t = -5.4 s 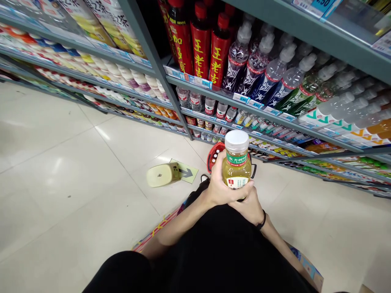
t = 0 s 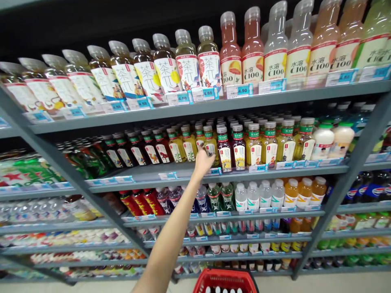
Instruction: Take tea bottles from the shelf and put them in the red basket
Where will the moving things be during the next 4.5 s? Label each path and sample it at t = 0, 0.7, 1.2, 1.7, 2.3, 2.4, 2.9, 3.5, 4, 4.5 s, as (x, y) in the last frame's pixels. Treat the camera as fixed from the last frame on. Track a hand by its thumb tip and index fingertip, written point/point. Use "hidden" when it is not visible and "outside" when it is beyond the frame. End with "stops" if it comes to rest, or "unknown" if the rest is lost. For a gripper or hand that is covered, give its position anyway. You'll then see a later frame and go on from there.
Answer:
yellow tea bottle with white cap: (210, 147) (183, 155) (193, 270) outside outside outside outside outside outside outside
left hand: (214, 154)/(204, 145) (201, 161)/(185, 155) (199, 262)/(200, 252) (150, 292)/(165, 262) outside outside outside outside outside outside

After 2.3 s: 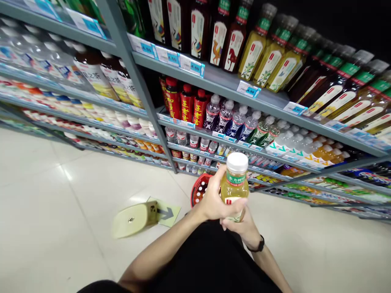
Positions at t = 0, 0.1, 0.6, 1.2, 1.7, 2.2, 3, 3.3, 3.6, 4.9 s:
yellow tea bottle with white cap: (235, 189) (232, 191) (225, 194) (217, 187) (222, 193) (224, 194) (224, 194) (227, 189) (229, 188) (229, 186)
left hand: (245, 206)/(240, 174) (240, 212)/(236, 177) (232, 206)/(226, 179) (224, 187)/(220, 168) (227, 204)/(221, 185) (228, 210)/(226, 184) (231, 206)/(224, 185) (231, 202)/(230, 173) (230, 199)/(233, 171) (228, 191)/(234, 170)
right hand: (220, 223)/(224, 211) (216, 223)/(221, 204) (210, 220)/(213, 206) (210, 218)/(220, 197) (208, 222)/(212, 211) (209, 227)/(213, 213) (208, 224)/(215, 210) (215, 222)/(223, 201) (216, 221)/(222, 199) (218, 215)/(229, 199)

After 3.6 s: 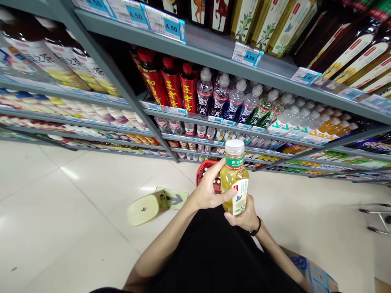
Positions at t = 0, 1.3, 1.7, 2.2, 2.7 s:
yellow tea bottle with white cap: (235, 179) (234, 176) (230, 179) (222, 180) (216, 184)
left hand: (237, 193)/(238, 161) (234, 184)/(237, 159) (226, 181)/(237, 162) (213, 158)/(216, 161) (213, 168)/(216, 170)
right hand: (224, 212)/(228, 189) (225, 206)/(234, 188) (224, 203)/(236, 184) (228, 199)/(231, 207) (232, 183)/(222, 204)

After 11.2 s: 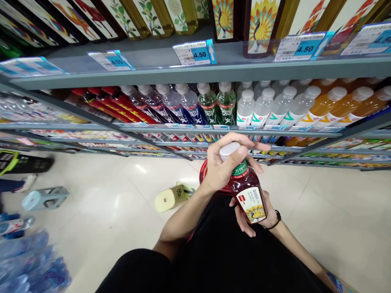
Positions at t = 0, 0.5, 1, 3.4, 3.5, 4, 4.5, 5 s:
dark red tea bottle with peacock label: (246, 188) (246, 193) (244, 182) (244, 175) (243, 175) (210, 181) (139, 198) (99, 206)
left hand: (248, 147)/(251, 147) (257, 176)/(260, 168) (237, 136)/(234, 147) (232, 130)/(235, 130) (229, 130)/(232, 130) (188, 140)/(193, 140) (120, 158)/(130, 155) (62, 174)/(79, 168)
right hand: (258, 186)/(228, 209) (260, 188)/(238, 215) (264, 189)/(232, 213) (270, 199)/(237, 213) (268, 198)/(237, 211) (237, 198)/(210, 214) unknown

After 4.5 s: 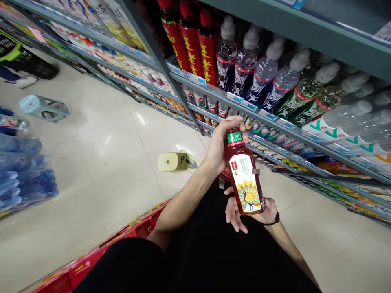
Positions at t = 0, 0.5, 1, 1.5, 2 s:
dark red tea bottle with peacock label: (243, 173) (186, 159) (193, 156) (190, 150) (186, 152)
left hand: (239, 119)/(241, 120) (172, 108)/(181, 109) (181, 104)/(192, 106) (154, 103)/(180, 107) (152, 122)/(178, 117)

